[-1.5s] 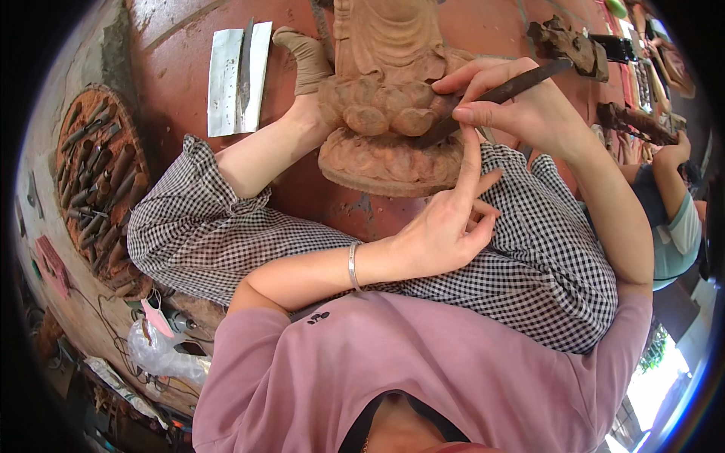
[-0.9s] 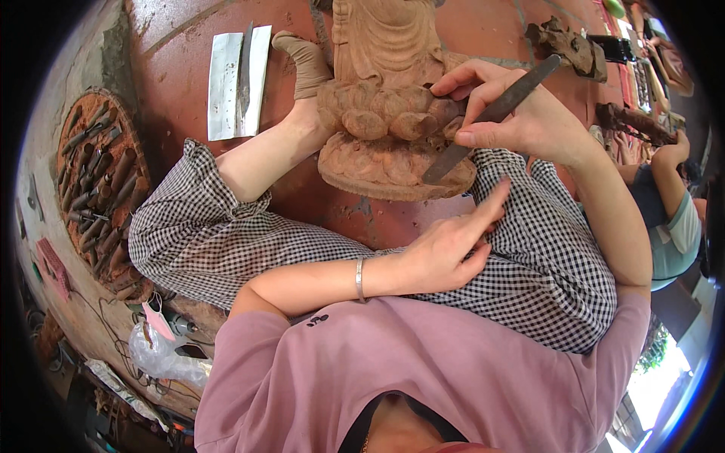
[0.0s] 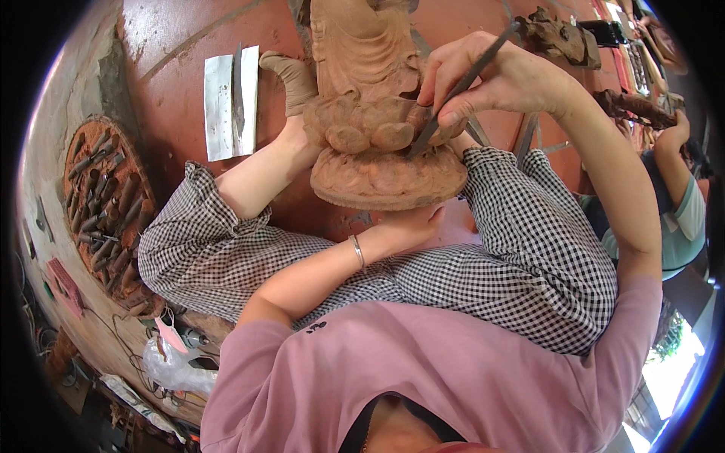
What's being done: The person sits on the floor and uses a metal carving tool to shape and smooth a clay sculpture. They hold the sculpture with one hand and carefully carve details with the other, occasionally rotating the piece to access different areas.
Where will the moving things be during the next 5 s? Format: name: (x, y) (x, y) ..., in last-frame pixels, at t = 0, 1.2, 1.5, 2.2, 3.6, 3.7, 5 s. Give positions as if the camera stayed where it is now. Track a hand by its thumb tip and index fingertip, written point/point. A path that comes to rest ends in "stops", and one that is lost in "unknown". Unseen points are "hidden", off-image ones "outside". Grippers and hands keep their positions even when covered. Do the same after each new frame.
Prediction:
flat metal carving blade: (464, 86) (455, 95) (452, 102) (475, 126) (476, 110) (476, 114) (456, 133)
left hand: (442, 211)/(442, 202) (449, 236)/(475, 230) (449, 235)/(475, 229) (448, 232)/(474, 229) (453, 232)/(477, 229) (453, 231)/(477, 228) (427, 185)/(423, 159)
right hand: (447, 132)/(437, 111) (435, 138)/(436, 113) (430, 134)/(433, 112) (441, 129)/(449, 131) (440, 126)/(443, 122) (443, 138)/(445, 129) (421, 158)/(432, 141)

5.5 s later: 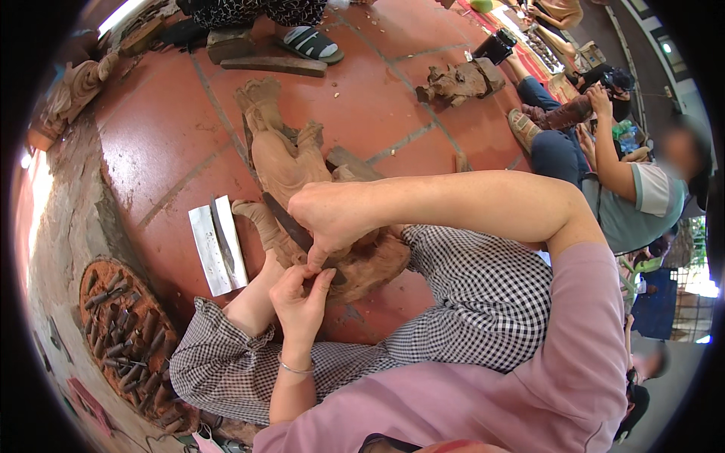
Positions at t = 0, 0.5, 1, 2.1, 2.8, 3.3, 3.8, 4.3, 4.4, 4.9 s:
flat metal carving blade: (301, 236) (300, 238) (298, 226) (300, 226) (303, 225) (305, 228) (306, 226) (302, 225) (302, 225) (317, 206)
left hand: (329, 272)/(320, 273) (325, 267)/(319, 275) (325, 263)/(318, 272) (325, 264)/(316, 278) (324, 261)/(318, 274) (326, 265)/(320, 279) (326, 264)/(318, 277) (324, 263)/(316, 279) (323, 261)/(315, 278) (331, 258)/(297, 253)
right hand: (318, 268)/(324, 238) (315, 272)/(323, 233) (310, 262)/(322, 226) (306, 258)/(316, 230) (308, 253)/(318, 229) (308, 253)/(318, 231) (306, 251)/(325, 229) (306, 251)/(318, 229) (307, 251)/(317, 228) (312, 249)/(312, 232)

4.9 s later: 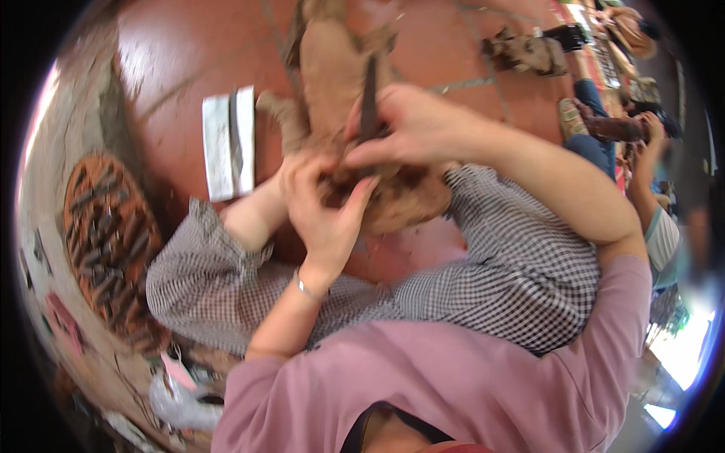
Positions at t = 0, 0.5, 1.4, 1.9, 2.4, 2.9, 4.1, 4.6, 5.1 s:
flat metal carving blade: (368, 116) (380, 127) (380, 124) (403, 105) (475, 103) (486, 113) (476, 120) stops
brown statue on lotus base: (353, 113) (351, 134) (351, 128) (353, 121) (361, 121) (360, 115) (358, 120) (364, 110) (367, 113)
left hand: (365, 179)/(330, 164) (376, 183)/(327, 131) (379, 187)/(320, 127) (383, 190)/(312, 122) (361, 184)/(312, 120) (355, 181)/(326, 124) (378, 151)/(353, 116) (381, 143)/(347, 109) (378, 145)/(356, 116)
right hand: (351, 163)/(353, 144) (363, 154)/(360, 136) (366, 153)/(362, 138) (383, 119)/(381, 120) (456, 96)/(445, 95) (464, 107)/(458, 113) (441, 127)/(443, 130) (446, 127)/(443, 130) (451, 127)/(452, 132)

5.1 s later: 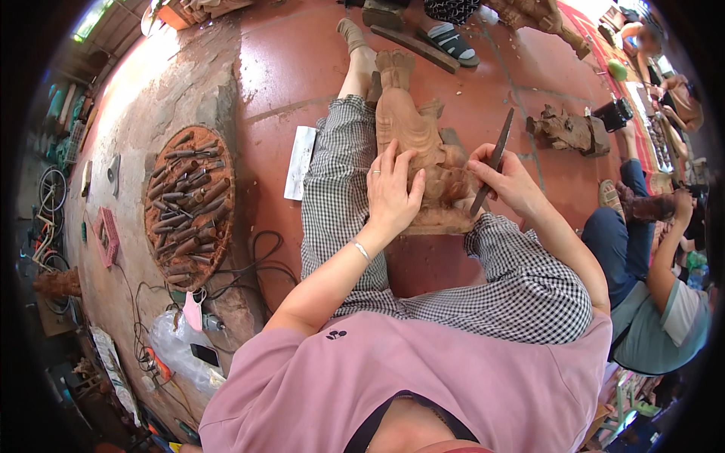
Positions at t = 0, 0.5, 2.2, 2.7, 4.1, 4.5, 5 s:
flat metal carving blade: (493, 162) (497, 162) (498, 173) (489, 197) stops
left hand: (422, 176)/(411, 152) (420, 177)/(411, 157) (377, 136)/(377, 127) (443, 206)/(446, 182) (439, 206)/(445, 179) stops
right hand: (470, 162)/(472, 169) (473, 163)/(476, 168) (458, 190)/(466, 183) (450, 194)/(458, 189) stops

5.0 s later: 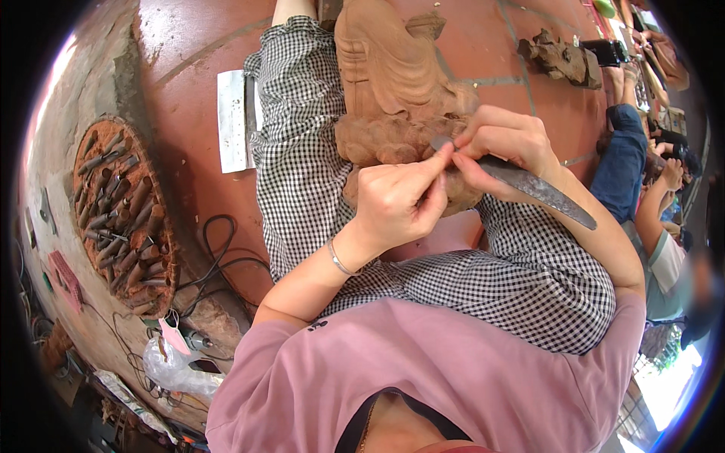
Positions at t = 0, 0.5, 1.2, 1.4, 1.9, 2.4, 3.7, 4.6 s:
flat metal carving blade: (518, 180) (506, 182) (491, 161) (484, 153) (479, 153) (486, 157) (493, 155) (489, 162)
left hand: (436, 174)/(449, 142) (433, 171)/(444, 141) (415, 168)/(425, 138) (415, 166)/(429, 136) (412, 166)/(426, 135) (416, 169)/(429, 138) (421, 170)/(433, 139) (312, 376)/(310, 360)
right hand: (460, 156)/(467, 154) (457, 157)/(464, 153) (454, 161)/(455, 151) (452, 156)/(459, 149) (449, 156)/(460, 147) (452, 157)/(465, 149) (445, 148)/(460, 144) (447, 157)/(461, 149)

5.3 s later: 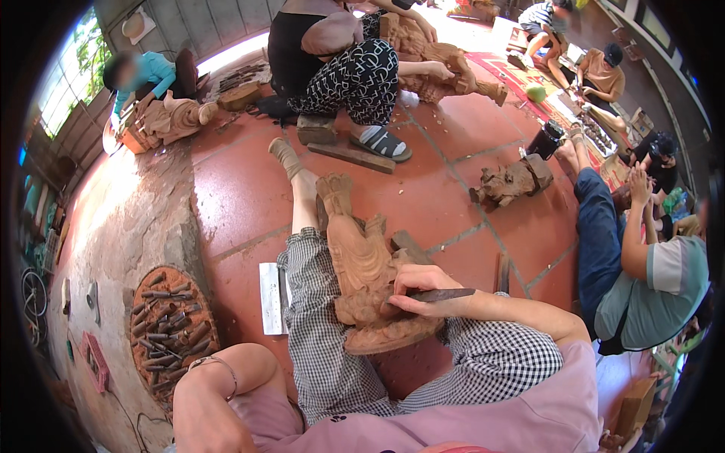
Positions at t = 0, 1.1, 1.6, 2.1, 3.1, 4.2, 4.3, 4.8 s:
flat metal carving blade: (431, 297) (451, 288) (437, 288) (435, 291) (440, 308) (408, 337) stops
left hand: outside (420, 340)/(424, 325) (412, 333)/(411, 321) (414, 338)/(417, 327) (411, 341)/(412, 332) (393, 340)/(390, 332) stops
right hand: (394, 302)/(406, 295) (418, 290)/(428, 288) (407, 294)/(419, 290) (405, 294)/(418, 291) (400, 316)/(404, 305) (396, 322)/(383, 310) (396, 325)/(385, 314) (400, 324)/(390, 314)

